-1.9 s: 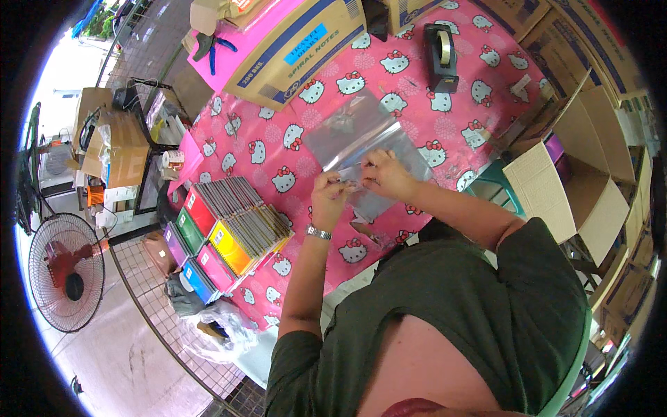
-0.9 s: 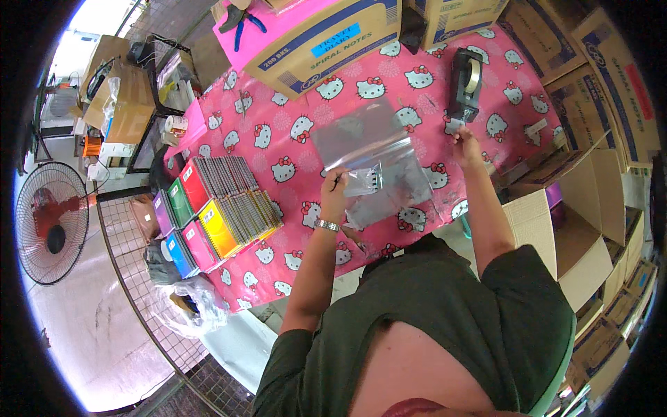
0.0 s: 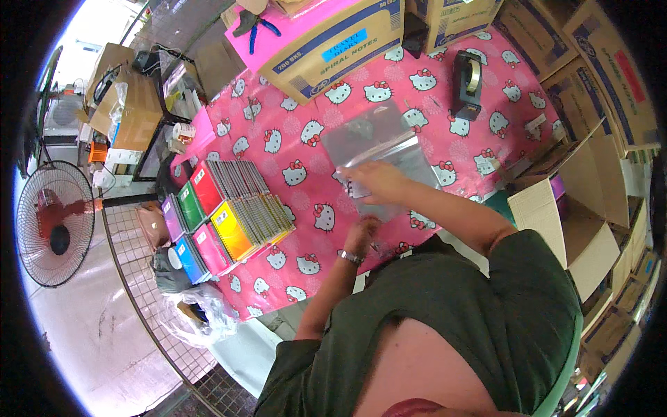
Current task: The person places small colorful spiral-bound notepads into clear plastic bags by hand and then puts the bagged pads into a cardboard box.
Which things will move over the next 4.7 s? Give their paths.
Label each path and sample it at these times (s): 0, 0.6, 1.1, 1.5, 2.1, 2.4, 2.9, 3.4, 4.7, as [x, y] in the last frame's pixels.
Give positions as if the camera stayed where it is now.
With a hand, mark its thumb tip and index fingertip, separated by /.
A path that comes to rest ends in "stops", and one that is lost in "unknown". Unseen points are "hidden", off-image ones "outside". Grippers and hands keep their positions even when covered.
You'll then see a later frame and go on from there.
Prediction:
notepad bundle in clear plastic bag: [361, 187] [376, 199] [375, 200] [376, 200] [369, 194] [366, 197] [376, 193] [374, 191] [563, 186]
left hand: [368, 216]/[368, 210] [350, 193]/[350, 179] [363, 196]/[367, 186] [362, 206]/[364, 192] [354, 202]/[349, 200] [359, 200]/[359, 184] [364, 192]/[366, 181] [361, 189]/[364, 178] [249, 197]/[246, 186]
right hand: [367, 203]/[346, 169] [396, 189]/[390, 169] [381, 195]/[375, 182] [388, 207]/[384, 196] [398, 158]/[398, 157] [471, 99]/[475, 101] [435, 128]/[436, 129] [394, 187]/[388, 169] [578, 169]/[579, 165]

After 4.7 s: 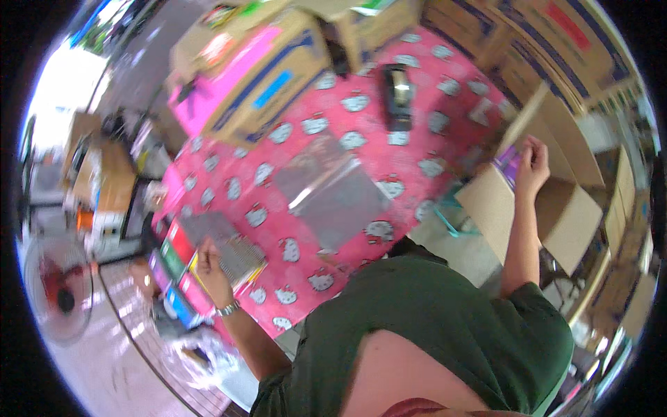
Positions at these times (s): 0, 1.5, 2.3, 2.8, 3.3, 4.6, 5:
bunch of colorful spiral notepads: hidden [163, 284] [218, 321] [230, 322] [234, 332] [242, 341] [275, 323]
left hand: [213, 249]/[210, 240] [159, 293]/[156, 288] [219, 331]/[214, 323] [222, 332]/[222, 319] [233, 344]/[226, 331] [243, 349]/[237, 336] [259, 335]/[269, 314]
right hand: [523, 142]/[524, 138] [157, 257]/[154, 249] [186, 245]/[190, 224] [205, 296]/[203, 267] [219, 259]/[216, 241] [184, 306]/[179, 286] [241, 322]/[231, 325]

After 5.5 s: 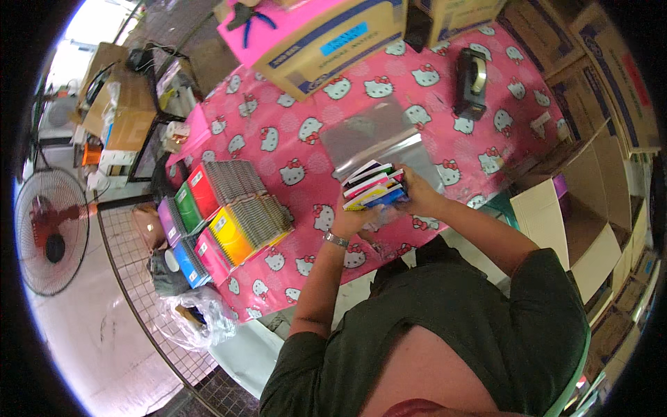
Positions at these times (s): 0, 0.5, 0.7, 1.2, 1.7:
bunch of colorful spiral notepads: [373, 187] [383, 191] [381, 198] [385, 183] [377, 157]
left hand: [378, 207]/[367, 184] [390, 206]/[366, 179] [390, 211]/[369, 182] [375, 195]/[366, 168] [385, 215]/[386, 209]
right hand: [391, 207]/[389, 172] [395, 206]/[388, 168] [391, 209]/[388, 177] [392, 181]/[400, 161] [394, 145]/[403, 156]

